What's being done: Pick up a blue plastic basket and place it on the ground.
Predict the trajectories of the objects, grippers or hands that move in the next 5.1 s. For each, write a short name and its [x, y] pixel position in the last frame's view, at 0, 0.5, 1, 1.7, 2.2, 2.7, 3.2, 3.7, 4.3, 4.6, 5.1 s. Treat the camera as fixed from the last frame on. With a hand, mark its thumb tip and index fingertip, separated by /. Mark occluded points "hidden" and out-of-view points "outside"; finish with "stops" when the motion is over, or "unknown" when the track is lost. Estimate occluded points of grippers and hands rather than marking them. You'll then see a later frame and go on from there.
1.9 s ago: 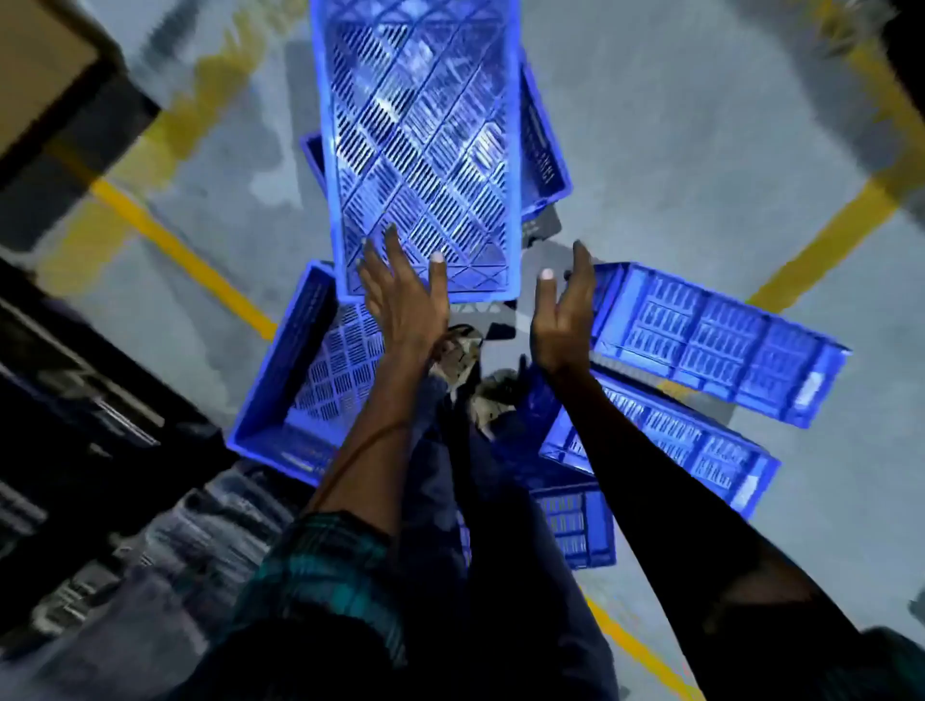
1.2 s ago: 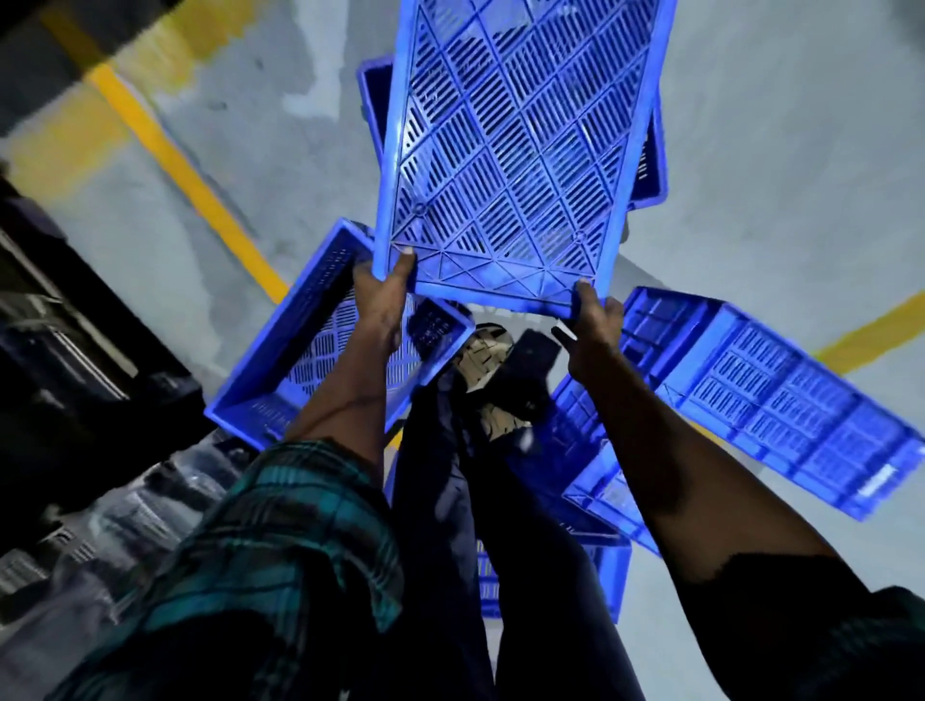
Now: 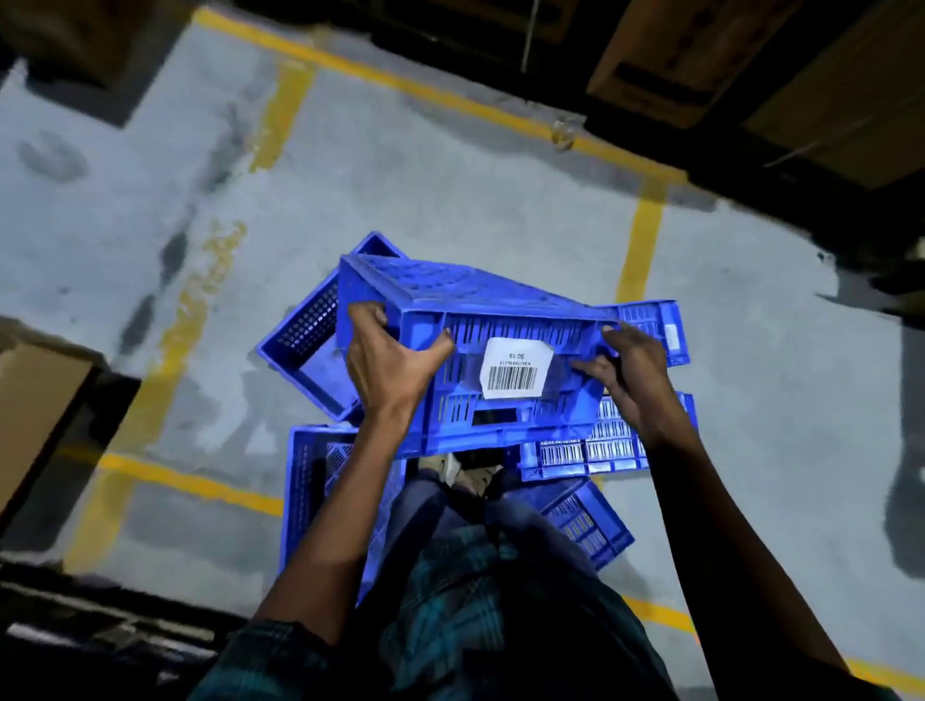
blue lattice-bottom plastic basket with barcode label: [470, 347] [507, 294] [606, 272] [671, 303] [676, 133] [582, 83] [565, 161] [606, 103] [602, 8] outside [576, 75]
left hand: [448, 333]/[385, 328] [521, 212]/[454, 179] [741, 125]/[668, 56] [598, 189]/[535, 146] [490, 82]/[389, 55] [401, 37]/[383, 53] [391, 84]/[386, 107] outside/[424, 20] outside outside outside/[482, 13]
right hand: [600, 332]/[610, 327] [536, 381]/[560, 360] [641, 345]/[658, 345] [843, 314]/[822, 381] outside/[896, 266] [827, 105]/[772, 195] [772, 182]/[754, 241] [790, 137]/[787, 146] [758, 45]/[771, 55] [743, 10]/[759, 18] [676, 92]/[695, 99]

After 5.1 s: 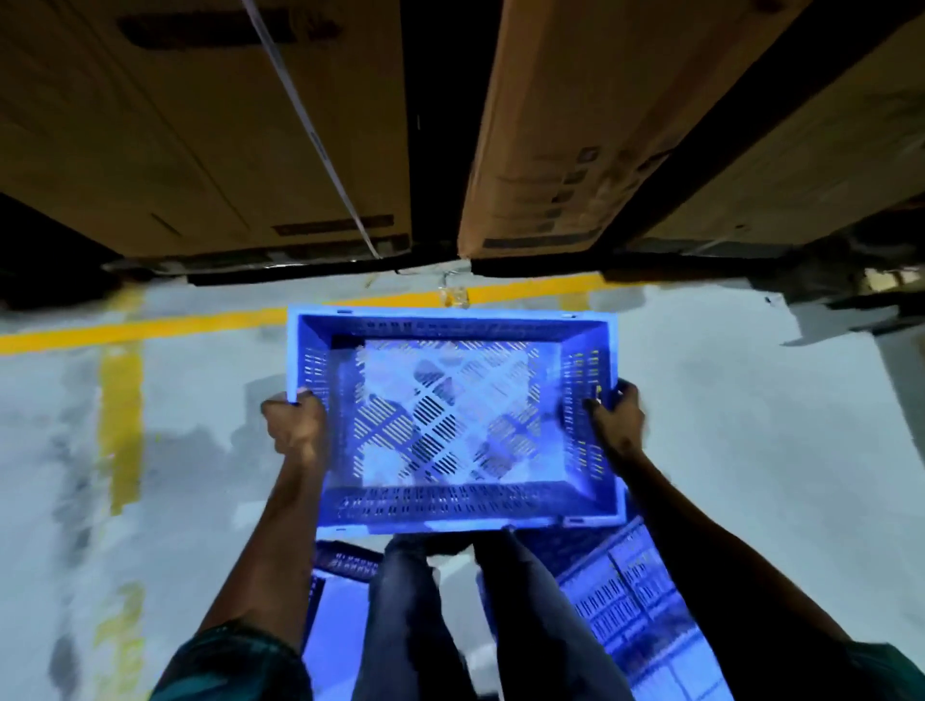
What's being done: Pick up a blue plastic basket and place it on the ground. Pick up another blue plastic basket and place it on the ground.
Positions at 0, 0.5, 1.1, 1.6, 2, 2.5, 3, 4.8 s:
blue lattice-bottom plastic basket with barcode label: [452, 416] [462, 384] [464, 370] [454, 371] stops
blue lattice-bottom plastic basket: [604, 590] [604, 590] [604, 590] [604, 590] [604, 590] [604, 590] [604, 590] [655, 480]
left hand: [301, 390]/[296, 404] [375, 371]/[360, 385] [394, 362]/[382, 377] [441, 366]/[417, 362] [460, 406]/[441, 391] [504, 457]/[493, 443] [569, 602]/[556, 582] [681, 668]/[657, 586]
right hand: [588, 402]/[612, 388] [547, 370]/[563, 358] [531, 351]/[544, 345] [521, 377]/[536, 366] [517, 428]/[537, 420] [535, 504]/[553, 502] [591, 661]/[603, 676] outside

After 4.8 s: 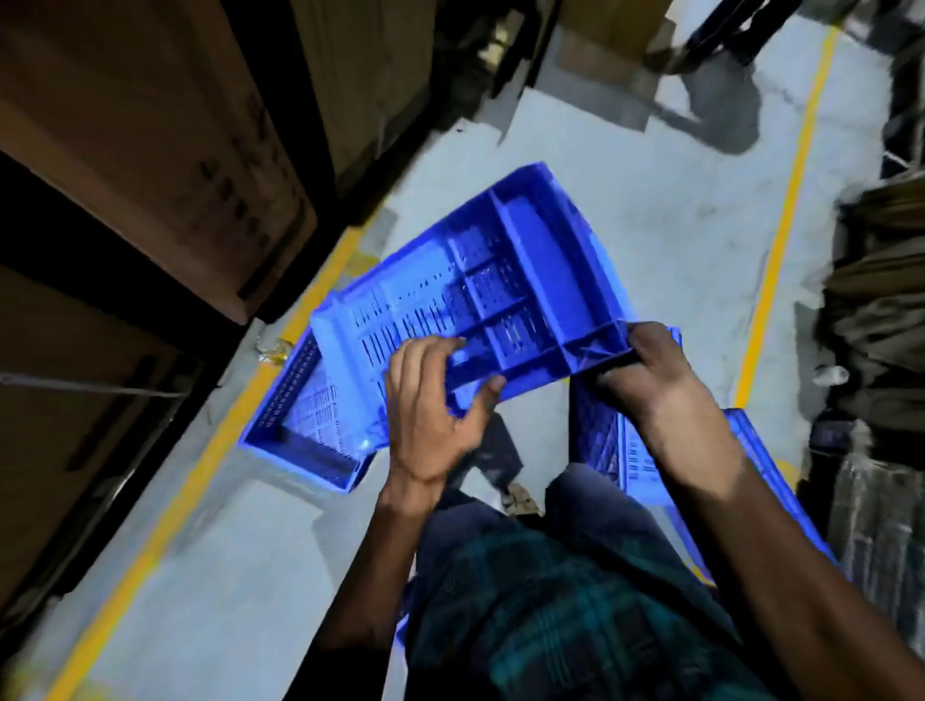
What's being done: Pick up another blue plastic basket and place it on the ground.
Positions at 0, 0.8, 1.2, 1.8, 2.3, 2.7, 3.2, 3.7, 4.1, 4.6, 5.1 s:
blue lattice-bottom plastic basket: [470, 304] [559, 288] [576, 237] [411, 281] [331, 303] [325, 353] [355, 380] [345, 383] [350, 387] [335, 383] [334, 381]
left hand: [495, 369]/[461, 350] [597, 289]/[600, 259] [647, 229]/[633, 196] [526, 322]/[481, 293] [131, 343]/[105, 392] [111, 474]/[138, 510] [256, 485]/[261, 502] [277, 463]/[281, 478] [281, 457]/[285, 476] [282, 449]/[271, 474] [324, 466]/[315, 493]
right hand: [610, 344]/[594, 340] [777, 257]/[751, 264] [725, 337]/[722, 356] [585, 339]/[582, 338] [516, 257]/[528, 262] [441, 232]/[443, 239] [389, 279]/[388, 270] [374, 301]/[371, 298] [370, 302]/[373, 299] [368, 312]/[372, 295] [404, 341]/[404, 301]

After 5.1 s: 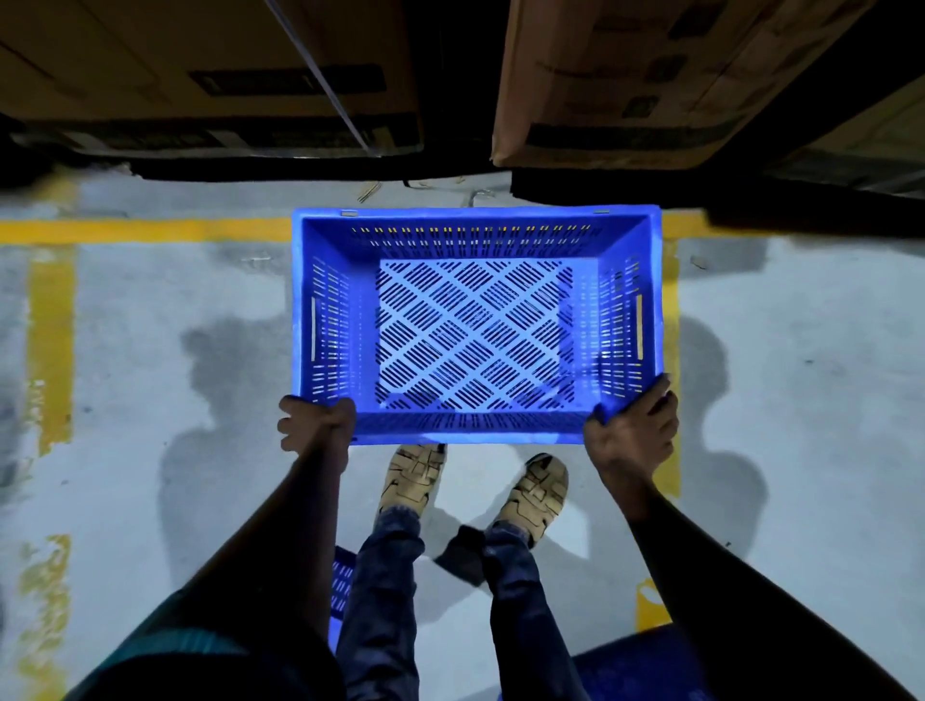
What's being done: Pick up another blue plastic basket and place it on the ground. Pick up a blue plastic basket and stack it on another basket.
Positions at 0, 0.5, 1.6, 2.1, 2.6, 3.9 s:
blue lattice-bottom plastic basket: [477, 327] [474, 325] [493, 308] stops
left hand: [343, 406]/[303, 412] [352, 395]/[306, 406] outside outside outside outside
right hand: [591, 421]/[661, 387] [589, 420]/[652, 382] outside outside [304, 664]/[301, 661] outside

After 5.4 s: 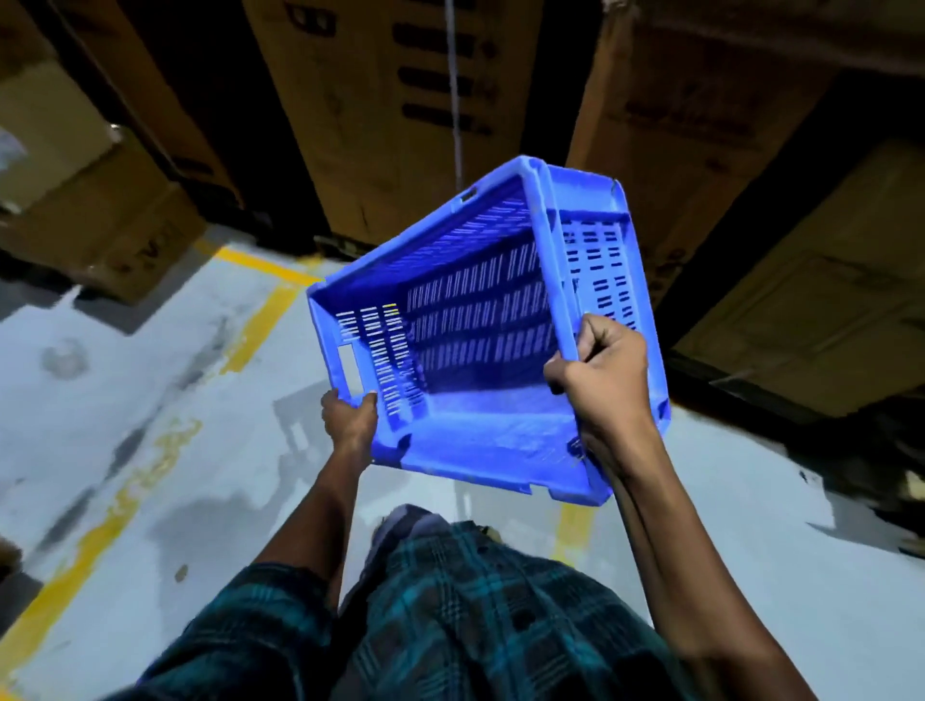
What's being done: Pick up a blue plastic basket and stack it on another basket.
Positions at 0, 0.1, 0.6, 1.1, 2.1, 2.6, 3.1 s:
blue solid-bottom plastic basket: [484, 335] [507, 320] [540, 317] [501, 298] [483, 312] [489, 327] [487, 331]
left hand: [375, 393]/[342, 392] [378, 383]/[336, 387] [425, 346]/[418, 356] [401, 289]/[393, 295] [410, 256]/[425, 268] [418, 295]/[403, 301] [412, 337]/[377, 338]
right hand: [547, 381]/[586, 364] [569, 356]/[610, 338] [615, 337]/[653, 326] [596, 292]/[607, 291] [571, 327]/[569, 335] [563, 347]/[575, 355] [548, 378]/[546, 390]

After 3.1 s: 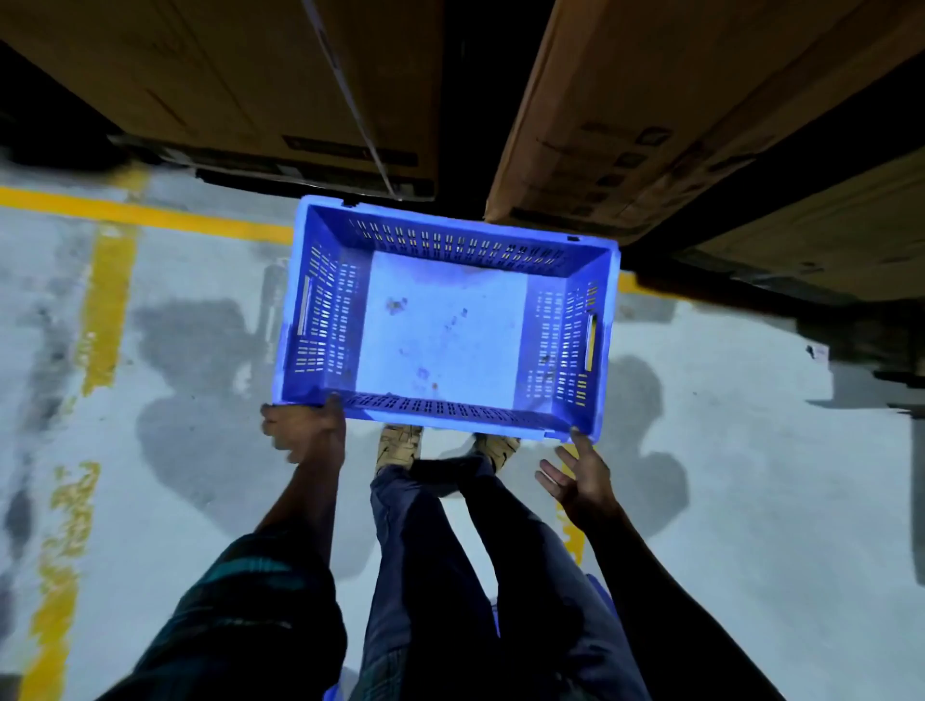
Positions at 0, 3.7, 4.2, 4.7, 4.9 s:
blue solid-bottom plastic basket: [448, 321] [472, 293] [473, 288] [465, 291] [463, 294]
right hand: [565, 429]/[561, 435] [575, 449]/[575, 456] [550, 466]/[559, 457] [558, 454]/[555, 437] [566, 455]/[543, 444]

